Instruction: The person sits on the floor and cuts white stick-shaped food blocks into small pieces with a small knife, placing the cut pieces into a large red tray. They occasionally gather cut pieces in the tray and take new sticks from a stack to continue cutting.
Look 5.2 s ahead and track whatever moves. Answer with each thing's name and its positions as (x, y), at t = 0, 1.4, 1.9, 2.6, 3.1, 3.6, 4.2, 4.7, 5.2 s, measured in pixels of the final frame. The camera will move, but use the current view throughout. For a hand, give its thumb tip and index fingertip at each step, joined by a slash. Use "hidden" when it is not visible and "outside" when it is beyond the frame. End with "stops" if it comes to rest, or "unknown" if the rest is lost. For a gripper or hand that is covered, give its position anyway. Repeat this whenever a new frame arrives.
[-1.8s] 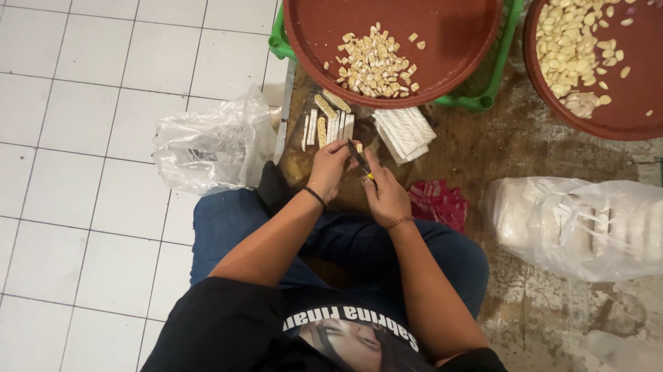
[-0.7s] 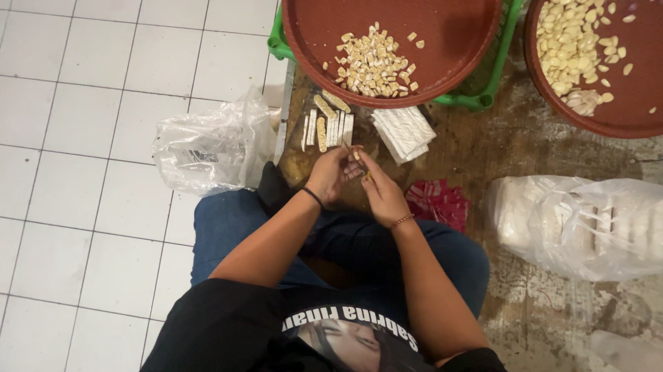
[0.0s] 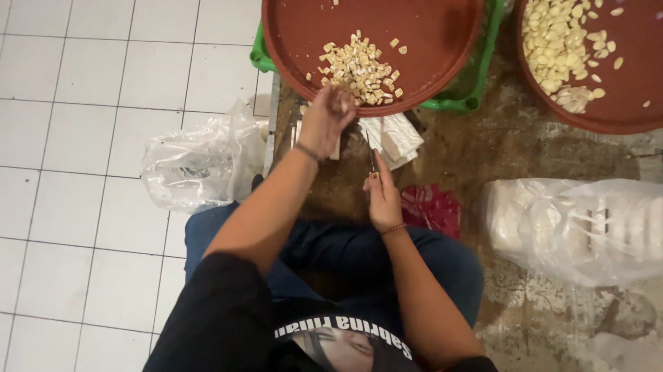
small knife with yellow handle: (372, 159) (373, 170) (369, 169) (370, 168) (370, 170) (360, 174) (387, 161) (384, 163) (380, 164)
small tempeh piece: hidden (359, 118) (369, 146) (368, 153) (367, 157) (356, 160) hidden hidden hidden
left hand: (328, 84)/(344, 88) (352, 120)/(357, 113) (360, 144)/(368, 140) (358, 148)/(365, 147) (359, 153)/(362, 153) (344, 147)/(363, 152) (331, 101)/(356, 108) (353, 88)/(356, 84) (354, 85)/(357, 74)
right hand: (372, 177)/(378, 151) (371, 186)/(373, 162) (368, 178)/(379, 148) (366, 179)/(377, 149) (366, 179)/(375, 151) (359, 183)/(364, 154) (384, 175)/(393, 150) (382, 177)/(386, 156) (376, 180)/(381, 158)

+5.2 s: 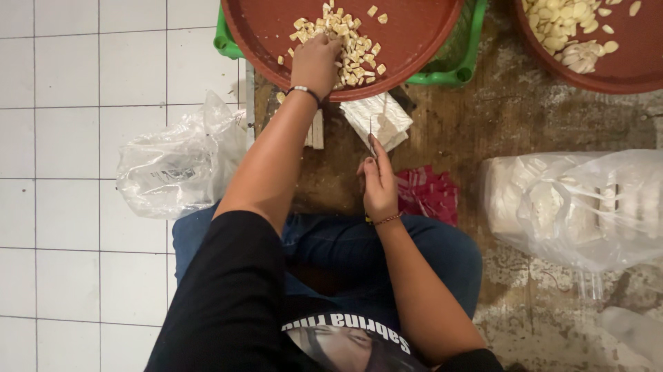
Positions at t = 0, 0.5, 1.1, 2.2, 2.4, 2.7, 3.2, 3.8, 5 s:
small knife with yellow handle: (372, 145) (364, 149) (364, 152) (363, 153) (364, 153) (350, 158) (354, 158) (366, 162) (368, 150)
small tempeh piece: hidden (361, 114) (360, 124) (361, 137) (361, 137) (349, 145) hidden hidden hidden
left hand: (338, 60)/(340, 47) (356, 114)/(361, 107) (351, 124)/(360, 118) (352, 134)/(357, 130) (352, 137)/(357, 134) (340, 129)/(357, 133) (334, 119)/(349, 121) (356, 69)/(365, 63) (354, 124)/(361, 115)
right hand: (369, 163)/(372, 138) (361, 164)/(368, 136) (359, 164)/(369, 131) (358, 163)/(370, 131) (359, 163)/(369, 132) (351, 170)/(355, 138) (351, 168)/(365, 132) (360, 169)/(370, 141) (365, 164)/(377, 131)

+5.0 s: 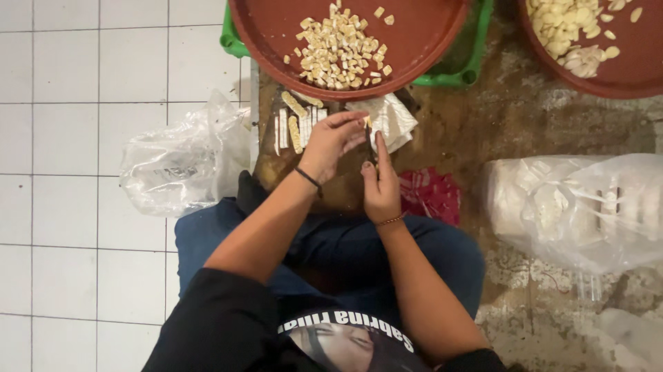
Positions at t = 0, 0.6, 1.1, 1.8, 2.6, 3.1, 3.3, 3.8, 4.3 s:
small knife with yellow handle: (372, 151) (369, 152) (367, 153) (368, 152) (355, 159) (368, 158) (362, 157) (370, 156) (370, 149)
small tempeh piece: (368, 121) (365, 125) (366, 131) (367, 138) (354, 145) hidden hidden hidden hidden
left hand: (357, 124)/(364, 116) (355, 124)/(362, 118) (356, 129)/(364, 124) (358, 133)/(363, 131) (340, 124)/(362, 127) (360, 44)/(357, 35) (372, 75)/(373, 69) (368, 68)/(374, 66) (361, 128)/(371, 120)
right hand: (368, 164)/(381, 132) (366, 165)/(377, 131) (364, 166)/(377, 131) (366, 165)/(376, 130) (355, 170)/(365, 133) (360, 164)/(375, 134) (359, 172)/(370, 145) (365, 167)/(376, 136) (367, 162)/(380, 130)

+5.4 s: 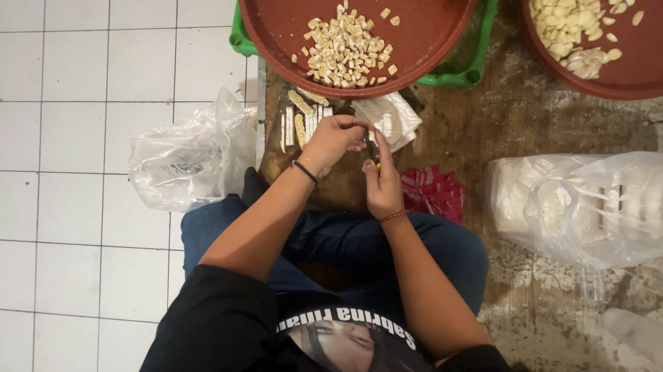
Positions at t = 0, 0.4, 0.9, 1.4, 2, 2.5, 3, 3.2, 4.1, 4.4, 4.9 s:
small knife with yellow handle: (373, 152) (372, 150) (353, 153) (369, 164) (358, 168) (372, 163) (375, 153) (375, 152) (374, 153) (365, 152) (372, 151)
small tempeh piece: (372, 135) (370, 138) (350, 142) hidden hidden hidden hidden hidden hidden hidden hidden
small tempeh piece: hidden hidden hidden hidden hidden hidden (376, 127) (377, 129) (373, 142) (366, 141) hidden
left hand: (363, 131)/(371, 128) (359, 132)/(367, 130) (339, 124)/(358, 128) (354, 27)/(356, 20) (374, 52)/(376, 52) (370, 55)/(375, 56) (368, 128)/(375, 121) (368, 130)/(375, 123) (360, 138)/(364, 137) (352, 126)/(368, 130) (343, 66)/(352, 69)
right hand: (369, 164)/(381, 132) (371, 161)/(379, 131) (357, 170)/(366, 136) (364, 176)/(374, 145) (355, 179)/(363, 148) (363, 169)/(379, 139) (371, 166)/(388, 133) (372, 166)/(388, 133) (370, 163)/(378, 137) (366, 167)/(374, 136) (370, 166)/(387, 134)

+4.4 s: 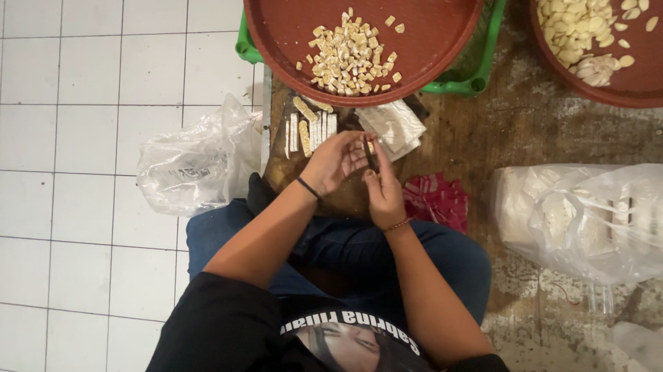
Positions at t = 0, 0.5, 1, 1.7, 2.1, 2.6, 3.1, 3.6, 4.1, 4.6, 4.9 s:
small tempeh piece: hidden hidden hidden hidden hidden hidden hidden hidden (378, 130) (377, 139) (376, 145)
left hand: (357, 132)/(373, 136) (348, 72)/(358, 75) (365, 73)/(365, 62) (351, 44)/(363, 24) (350, 40)/(352, 36) (341, 73)/(345, 67) (363, 42)/(374, 35) (366, 64)/(372, 56) (369, 130)/(375, 123) (368, 135)/(376, 132) (366, 139)/(372, 136)
right hand: (370, 173)/(378, 142) (374, 172)/(392, 140) (367, 174)/(380, 145) (372, 176)/(381, 151) (368, 176)/(378, 151) (372, 175)/(381, 147) (368, 178)/(374, 154) (370, 178)/(379, 150) (372, 170)/(387, 137) stops

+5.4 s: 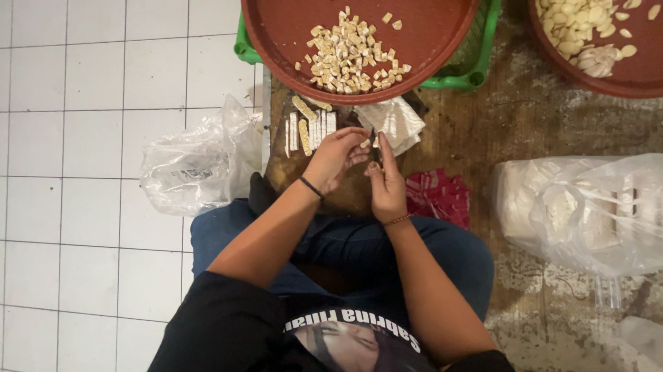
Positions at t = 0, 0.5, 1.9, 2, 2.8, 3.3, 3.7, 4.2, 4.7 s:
small knife with yellow handle: (376, 153) (375, 158) (371, 166) (372, 167) (376, 154) stops
small tempeh piece: hidden hidden hidden (335, 49) (368, 131) (371, 137) (372, 139) (372, 144) (373, 149)
left hand: (360, 135)/(369, 136) (338, 104)/(359, 111) (329, 55)/(332, 43) (333, 52)/(334, 45) (362, 138)/(367, 127) (362, 139)/(367, 131) (364, 140)/(371, 135) (363, 142)/(369, 139) (363, 145)/(369, 142)
right hand: (373, 166)/(384, 134) (367, 169)/(383, 136) (366, 175)/(371, 151) (366, 174)/(370, 151) (375, 169)/(385, 136) (370, 169)/(380, 135) (371, 168)/(381, 136) (371, 166)/(380, 139) (371, 165)/(377, 141)

